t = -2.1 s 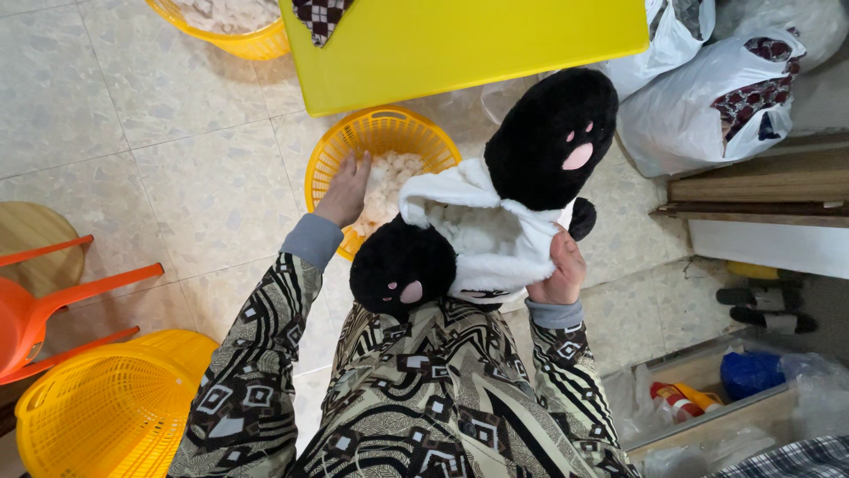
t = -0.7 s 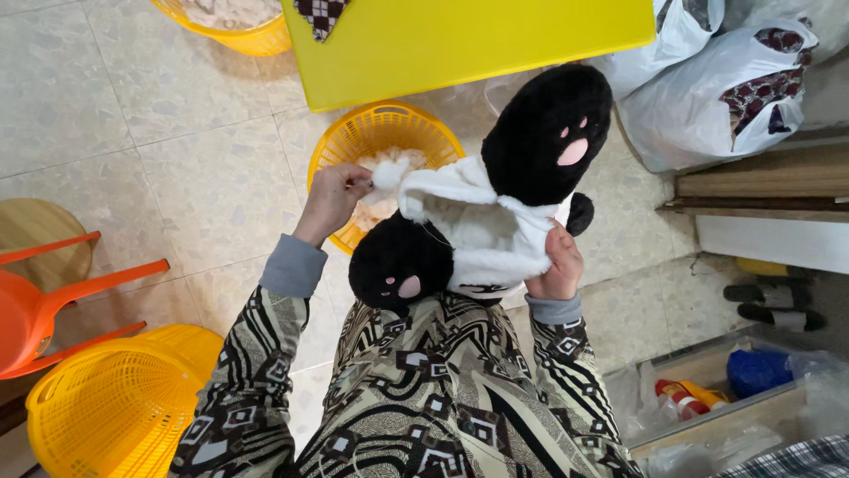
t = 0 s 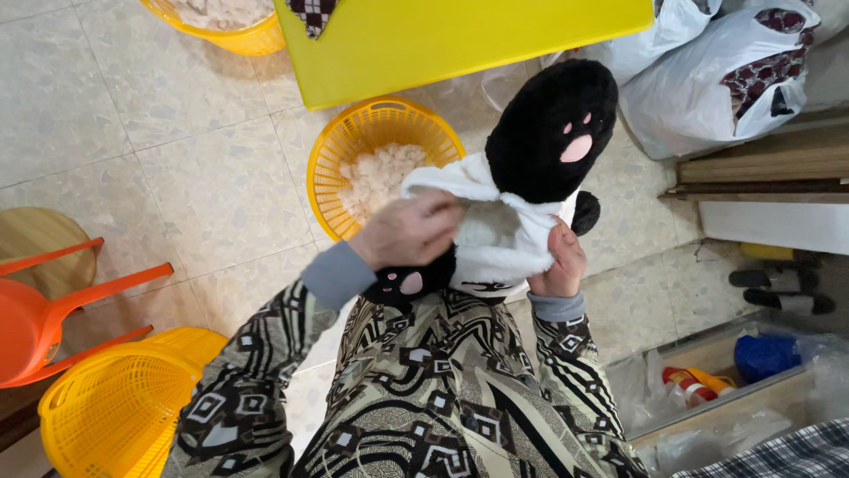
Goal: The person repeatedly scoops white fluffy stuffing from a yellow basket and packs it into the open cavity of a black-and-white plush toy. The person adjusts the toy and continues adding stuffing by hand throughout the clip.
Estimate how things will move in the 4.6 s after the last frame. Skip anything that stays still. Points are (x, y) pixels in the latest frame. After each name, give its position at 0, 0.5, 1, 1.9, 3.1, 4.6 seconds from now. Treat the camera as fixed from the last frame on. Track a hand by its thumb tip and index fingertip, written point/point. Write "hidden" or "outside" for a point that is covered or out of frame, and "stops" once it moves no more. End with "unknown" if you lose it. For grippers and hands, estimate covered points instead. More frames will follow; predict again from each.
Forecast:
handful of white fluffy stuffing: hidden hidden (395, 190) hidden (463, 240) hidden
left hand: (449, 235)/(455, 216) (497, 230)/(506, 221) (380, 190)/(400, 172) (494, 239)/(491, 227) (455, 229)/(472, 220) (427, 184)/(445, 168)
right hand: (561, 230)/(542, 211) (558, 231)/(536, 216) (562, 229)/(545, 211) (558, 234)/(536, 218) (563, 233)/(544, 216) (561, 212)/(545, 201)

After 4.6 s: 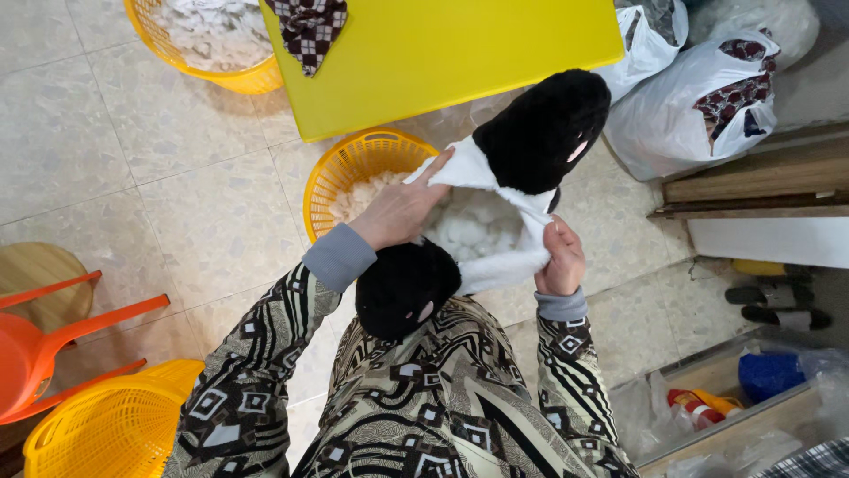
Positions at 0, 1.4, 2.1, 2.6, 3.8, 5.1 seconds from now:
black-and-white plush toy: (478, 206) (375, 209) (308, 192) (294, 185) (314, 184) (292, 179)
handful of white fluffy stuffing: hidden (413, 212) (431, 204) hidden (366, 194) hidden
left hand: (422, 204)/(439, 189) (357, 219)/(377, 179) (291, 223)/(298, 173) (290, 227)/(288, 168) (295, 228)/(291, 161) (287, 235)/(279, 172)
right hand: (552, 228)/(537, 218) (414, 225)/(410, 191) (425, 213)/(442, 182) (318, 209)/(308, 178) (373, 209)/(364, 176) (335, 234)/(320, 226)

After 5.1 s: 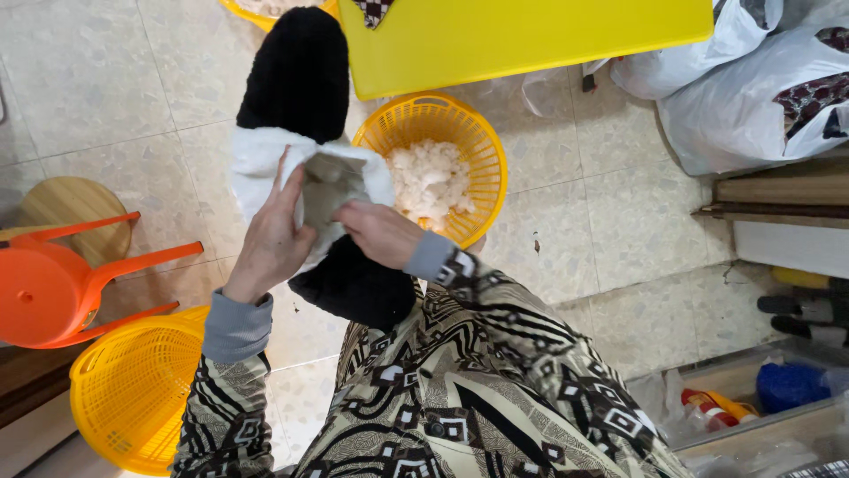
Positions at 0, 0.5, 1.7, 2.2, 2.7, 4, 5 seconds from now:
black-and-white plush toy: (312, 173) (336, 166) (314, 174) (338, 170) (334, 165) stops
handful of white fluffy stuffing: hidden hidden (428, 173) (392, 185) (353, 198) hidden (426, 174)
left hand: (302, 231)/(299, 163) (317, 234)/(324, 168) (298, 230)/(295, 162) (323, 238)/(332, 173) (329, 231)/(326, 162) (323, 226)/(326, 161) (320, 221)/(321, 153)
right hand: (352, 229)/(337, 219) (349, 209)/(344, 173) (423, 190)/(436, 162) (330, 203)/(329, 180) (356, 208)/(348, 176) (400, 205)/(391, 195) (426, 178)/(425, 178)

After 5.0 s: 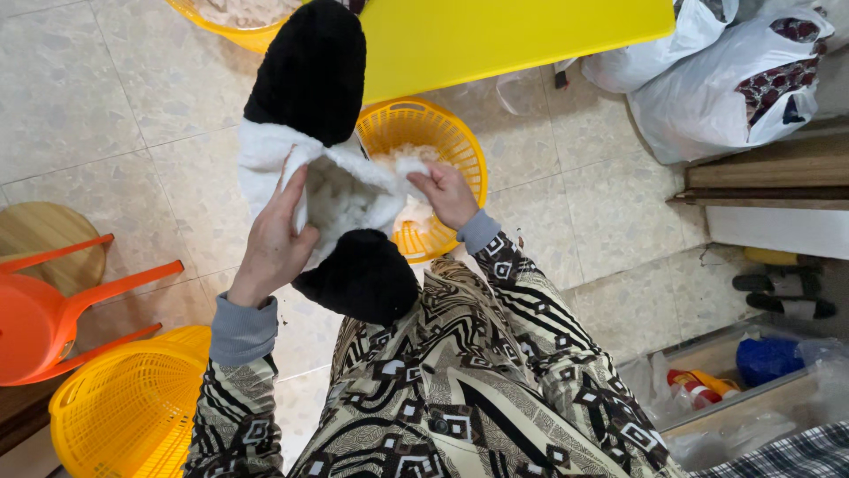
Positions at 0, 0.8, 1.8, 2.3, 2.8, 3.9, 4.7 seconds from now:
black-and-white plush toy: (318, 166) (322, 162) (342, 160) (321, 163) (325, 163) (319, 163) (320, 157)
handful of white fluffy stuffing: (410, 174) hidden (367, 189) (429, 154) (441, 179) hidden (389, 191)
left hand: (306, 227)/(303, 159) (321, 217)/(309, 147) (331, 222)/(327, 156) (308, 218)/(294, 148) (309, 224)/(295, 154) (311, 228)/(299, 159) (299, 210)/(297, 137)
right hand: (411, 178)/(410, 178) (365, 224)/(341, 200) (380, 210)/(370, 177) (465, 177)/(456, 164) (463, 179)/(459, 165) (386, 209)/(370, 201) (383, 210)/(388, 177)

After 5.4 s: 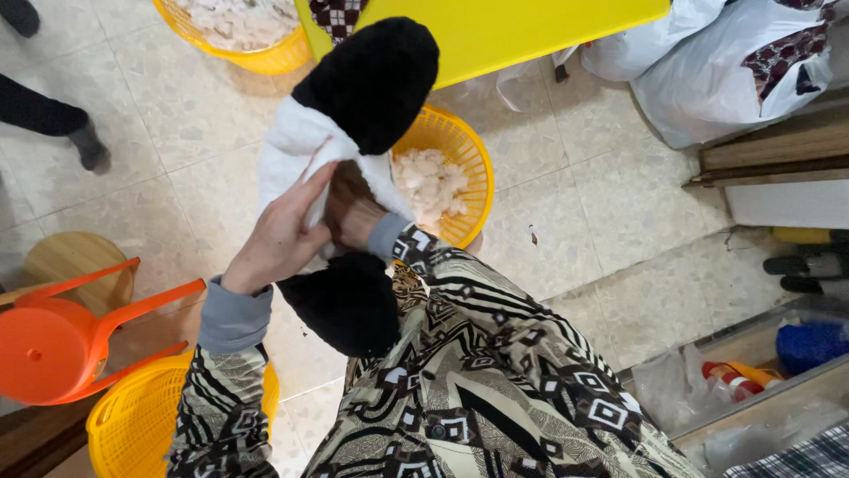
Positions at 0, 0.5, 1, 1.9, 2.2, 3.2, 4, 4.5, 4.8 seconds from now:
black-and-white plush toy: (338, 179) (356, 173) (366, 174) (338, 158) (372, 159) (373, 161) (402, 153) (352, 153) (347, 148)
handful of white fluffy stuffing: hidden hidden (371, 202) (451, 181) hidden hidden hidden hidden (355, 185)
left hand: (318, 227)/(330, 160) (344, 225)/(363, 162) (341, 212)/(353, 146) (319, 200)/(320, 136) (353, 206)/(368, 144) (354, 208)/(365, 144) (333, 205)/(356, 145) (341, 217)/(350, 150) (328, 216)/(325, 146)
right hand: (323, 223)/(315, 199) (336, 209)/(341, 166) (368, 218)/(367, 194) (450, 193)/(462, 152) (367, 217)/(352, 201) (348, 227)/(340, 219) (381, 187)/(374, 171) (339, 230)/(332, 220) (352, 199)/(368, 207)

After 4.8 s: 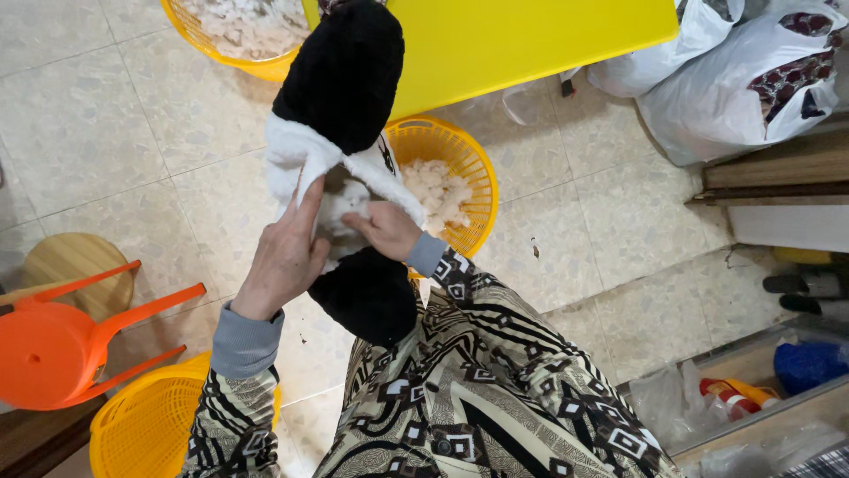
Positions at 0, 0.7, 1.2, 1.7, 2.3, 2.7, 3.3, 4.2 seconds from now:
black-and-white plush toy: (338, 173) (303, 188) (341, 186) (359, 195) (355, 199) (318, 197) (329, 196) (341, 208)
handful of white fluffy stuffing: (348, 206) (442, 187) hidden hidden (400, 244) (448, 199) hidden hidden
left hand: (318, 241)/(315, 172) (300, 247)/(287, 182) (320, 260)/(333, 201) (327, 269)/(348, 214) (327, 264)/(348, 204) (295, 262)/(305, 195) (308, 264)/(324, 201) (337, 266)/(354, 202)
right hand: (344, 220)/(360, 227) (434, 213)/(449, 187) (343, 262)/(343, 243) (366, 248)/(371, 241) (391, 237)/(389, 228) (427, 211)/(442, 196) (401, 234)/(389, 218) (350, 253)/(340, 245)

